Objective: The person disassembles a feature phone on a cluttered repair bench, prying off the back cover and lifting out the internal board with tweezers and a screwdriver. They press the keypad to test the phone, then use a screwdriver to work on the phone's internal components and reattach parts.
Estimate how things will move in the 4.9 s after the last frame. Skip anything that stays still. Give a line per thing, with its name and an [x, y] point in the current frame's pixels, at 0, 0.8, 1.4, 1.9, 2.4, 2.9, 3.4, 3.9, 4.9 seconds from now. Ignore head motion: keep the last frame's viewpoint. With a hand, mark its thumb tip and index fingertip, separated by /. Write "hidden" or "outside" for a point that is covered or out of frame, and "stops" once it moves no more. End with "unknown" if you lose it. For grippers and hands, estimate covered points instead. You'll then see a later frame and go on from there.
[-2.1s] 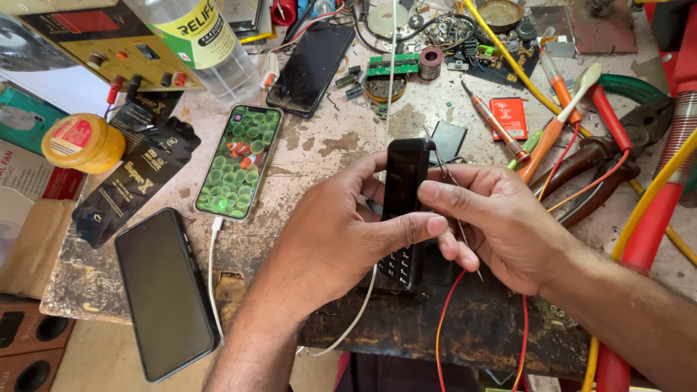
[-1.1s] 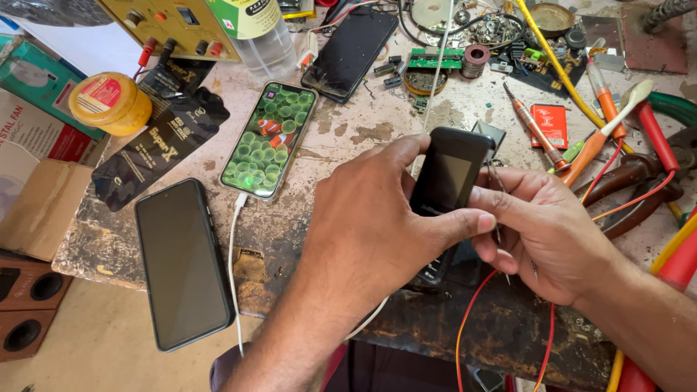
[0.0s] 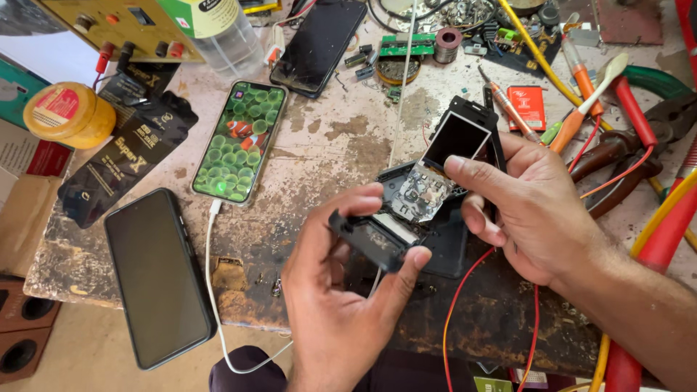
black phone front housing with keypad: [371, 240] [379, 305] [419, 323] [421, 317] [426, 313] [413, 318] [416, 323] [421, 319] [427, 318]
phone circuit board with small screen: [438, 169] [431, 183] [426, 193] [415, 189] [415, 186] [418, 181] [423, 198] [422, 209] [399, 184]
black tweezers: [495, 142] [473, 153] [470, 157] [454, 174] [449, 181] [447, 178] [456, 195] [457, 212] [439, 196]
left hand: [420, 250]/[370, 202] [337, 325]/[333, 279] [418, 252]/[430, 256] [405, 240]/[420, 246] [405, 236]/[418, 239] [393, 266]/[411, 220] [391, 260]/[420, 242] [388, 250]/[404, 224] [406, 244]/[408, 226]
right hand: [452, 162]/[449, 158] [451, 172]/[442, 173] [445, 175]/[435, 165] [430, 222]/[433, 168] [435, 236]/[428, 166] [437, 236]/[431, 147] [440, 247]/[452, 156] [438, 244]/[455, 158] [439, 236]/[442, 164]

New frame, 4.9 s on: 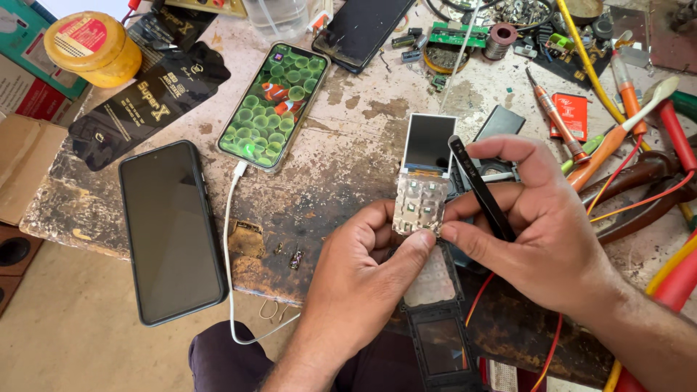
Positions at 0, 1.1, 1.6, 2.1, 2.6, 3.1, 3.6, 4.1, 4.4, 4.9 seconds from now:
black phone front housing with keypad: [437, 313] [415, 321] [403, 322] [400, 315] [397, 293] [401, 305] [421, 313] stops
phone circuit board with small screen: [424, 176] [392, 187] [383, 190] [377, 184] [379, 185] [384, 185] [401, 187] [399, 190] stops
black tweezers: [480, 189] [540, 146] stops
yellow soldering iron: hidden hidden hidden outside outside outside [639, 331] [631, 331] [620, 343] [615, 346]
left hand: [425, 236]/[427, 219] [413, 241]/[408, 255] [408, 243]/[410, 245] [399, 237]/[403, 254] [396, 229]/[394, 237] [403, 237]/[403, 242] [416, 240]/[409, 254] [414, 245]/[406, 246] [414, 245]/[405, 250] [412, 242]/[404, 253]
right hand: [455, 234]/[470, 163] [658, 60]/[695, 41] unknown

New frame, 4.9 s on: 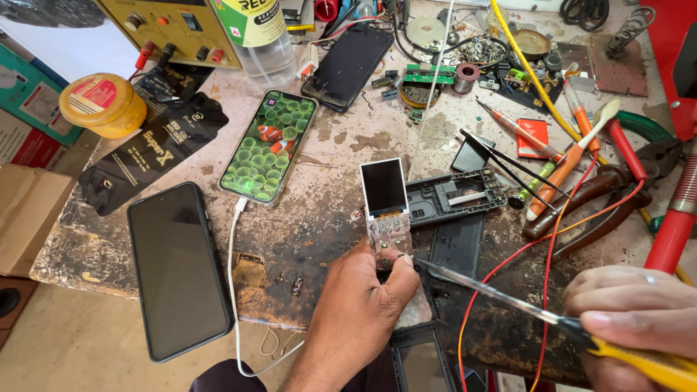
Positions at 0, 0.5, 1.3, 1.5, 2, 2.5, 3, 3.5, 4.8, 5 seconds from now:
black phone front housing with keypad: [418, 332] [416, 333] [417, 333] [417, 334] [416, 335] [418, 336] [418, 337] [418, 335] [389, 302] [395, 307]
phone circuit board with small screen: [388, 213] [387, 214] [387, 215] [388, 216] [386, 217] [385, 215] [387, 216] [384, 217] [361, 222] [368, 217]
yellow soldering iron: [601, 344] [604, 336] [602, 332] [601, 332] [618, 323] [604, 328] [606, 328] [614, 321] outside outside
left hand: [406, 261]/[400, 273] [407, 266]/[401, 273] [408, 269]/[404, 278] [407, 269]/[402, 279] [406, 266]/[400, 271] [402, 265]/[400, 263] [403, 269]/[399, 282] [401, 269]/[395, 284] [372, 264]/[373, 224] [379, 263]/[382, 230]
right hand: [601, 366]/[591, 315] [618, 356]/[607, 308] [616, 350]/[602, 304] [616, 348]/[602, 300] [605, 327]/[616, 291] [631, 345]/[614, 300] [630, 346]/[612, 300] [632, 336]/[614, 292] outside [621, 21]/[667, 32]

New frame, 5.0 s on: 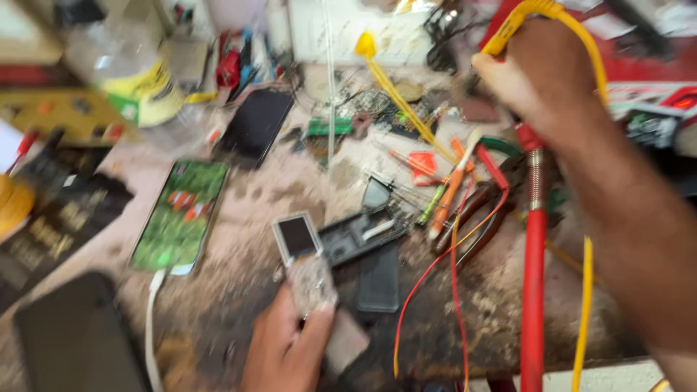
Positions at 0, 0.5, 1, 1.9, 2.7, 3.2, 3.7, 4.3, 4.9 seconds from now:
black phone front housing with keypad: [346, 346] [373, 360] [377, 350] [346, 326] [345, 322] [332, 318] [334, 320] [350, 319] [350, 311]
phone circuit board with small screen: [305, 261] [326, 258] [345, 262] [324, 316] [327, 313] [313, 312] [313, 315] [327, 316] [327, 308]
yellow soldering iron: [499, 41] [481, 73] [481, 73] hidden hidden hidden hidden hidden hidden
left hand: [323, 305]/[321, 270] [348, 313]/[343, 281] [327, 323]/[333, 281] [294, 324]/[285, 278] [298, 322]/[282, 281] [286, 322]/[262, 279] [301, 328]/[267, 285] [323, 330]/[283, 288] [334, 331]/[288, 291]
right hand: [472, 65]/[506, 70] [327, 245]/[317, 234] [369, 267]/[359, 245] [388, 315]/[355, 301] [393, 292]/[346, 272] [377, 325]/[355, 320] [366, 321]/[344, 296] [352, 339]/[329, 294] [356, 324]/[338, 302]

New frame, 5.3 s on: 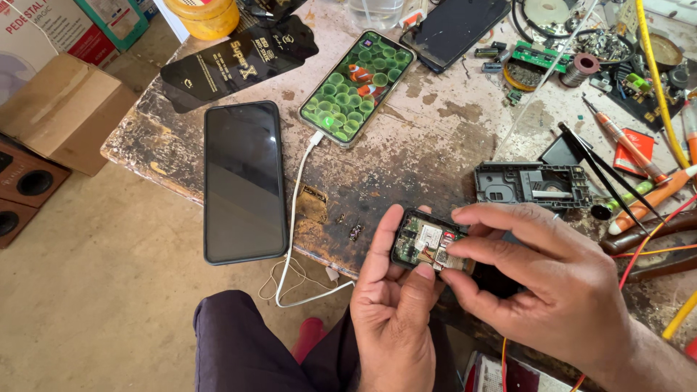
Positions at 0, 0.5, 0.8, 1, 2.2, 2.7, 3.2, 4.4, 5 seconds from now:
black phone front housing with keypad: [455, 258] [460, 271] [468, 277] [476, 281] [494, 283] [482, 283] [480, 270] [482, 275] [471, 268]
phone circuit board with small screen: [435, 244] [445, 255] [451, 261] [455, 264] hidden [468, 271] [461, 254] [463, 258] [452, 250]
left hand: [425, 265]/[396, 210] [426, 262]/[410, 213] [437, 266]/[428, 217] [438, 267]/[427, 215] [484, 297]/[433, 230] [438, 261]/[447, 223] [456, 266]/[439, 211] [450, 266]/[419, 203] [441, 256]/[400, 198]
right hand: [455, 269]/[459, 243] [472, 257]/[465, 229] [474, 255]/[462, 220] [475, 254]/[463, 222] [513, 276]/[514, 236] [488, 265]/[484, 221] [482, 248]/[474, 212] [482, 241]/[468, 224] [479, 250]/[462, 221]

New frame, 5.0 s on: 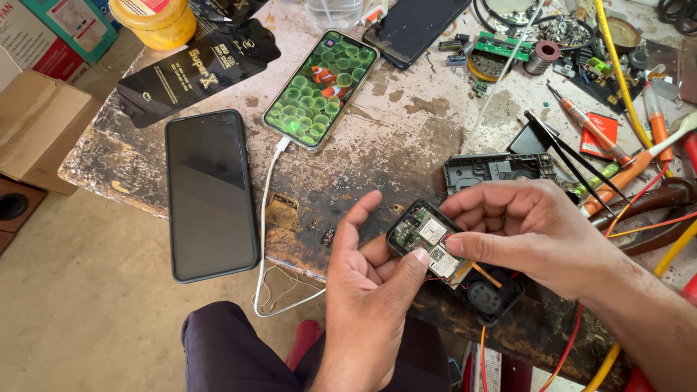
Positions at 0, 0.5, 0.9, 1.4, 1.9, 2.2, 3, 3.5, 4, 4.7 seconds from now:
black phone front housing with keypad: [453, 262] [443, 259] [437, 259] [425, 264] [422, 268] [402, 250] [430, 266] [408, 248] [407, 255] [419, 270]
phone circuit board with small screen: [433, 245] [427, 240] [422, 240] [404, 250] [401, 256] [372, 244] [424, 291] [414, 275] [413, 282] [423, 295]
left hand: [421, 253]/[378, 197] [426, 260]/[410, 214] [421, 259]/[405, 215] [431, 261]/[399, 226] [434, 259]/[400, 234] [392, 243]/[358, 225] [423, 260]/[418, 228] [398, 230]/[398, 209] [406, 228]/[399, 208] [436, 260]/[428, 222]
right hand: [460, 244]/[442, 215] [462, 248]/[446, 226] [462, 247]/[442, 223] [465, 257]/[448, 247] [458, 257]/[445, 244] [474, 242]/[437, 232] [475, 226]/[446, 189] [461, 266]/[448, 259] [459, 330]/[436, 299] [460, 231]/[458, 201]

